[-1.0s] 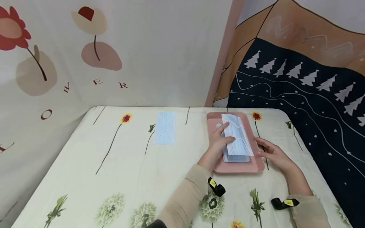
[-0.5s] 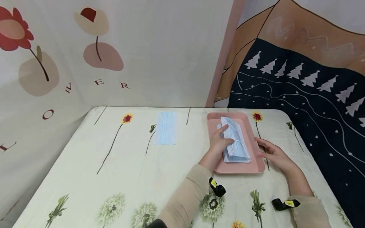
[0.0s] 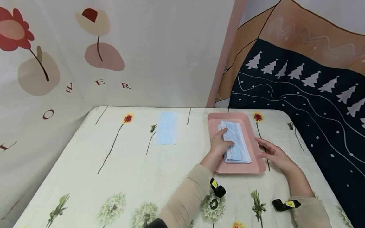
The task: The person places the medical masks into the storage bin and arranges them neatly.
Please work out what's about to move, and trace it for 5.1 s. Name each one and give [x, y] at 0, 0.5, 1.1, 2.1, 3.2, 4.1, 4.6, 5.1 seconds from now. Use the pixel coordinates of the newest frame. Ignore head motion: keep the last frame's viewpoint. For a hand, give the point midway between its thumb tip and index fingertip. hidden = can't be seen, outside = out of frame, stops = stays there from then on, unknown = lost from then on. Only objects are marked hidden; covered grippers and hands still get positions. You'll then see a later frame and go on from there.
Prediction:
left hand: [226, 136] [224, 137] [223, 138] [227, 135] [200, 125] [161, 121] [157, 123] [158, 123]

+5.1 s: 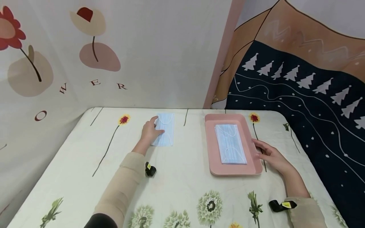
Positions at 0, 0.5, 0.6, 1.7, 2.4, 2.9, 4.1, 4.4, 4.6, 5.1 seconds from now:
light blue medical mask: [164, 129] [164, 129] [164, 129] [174, 124] [201, 129] [223, 136] [231, 141] stops
left hand: [155, 124] [158, 125] [158, 125] [166, 120] [194, 126] [216, 131] [226, 137] [225, 139] stops

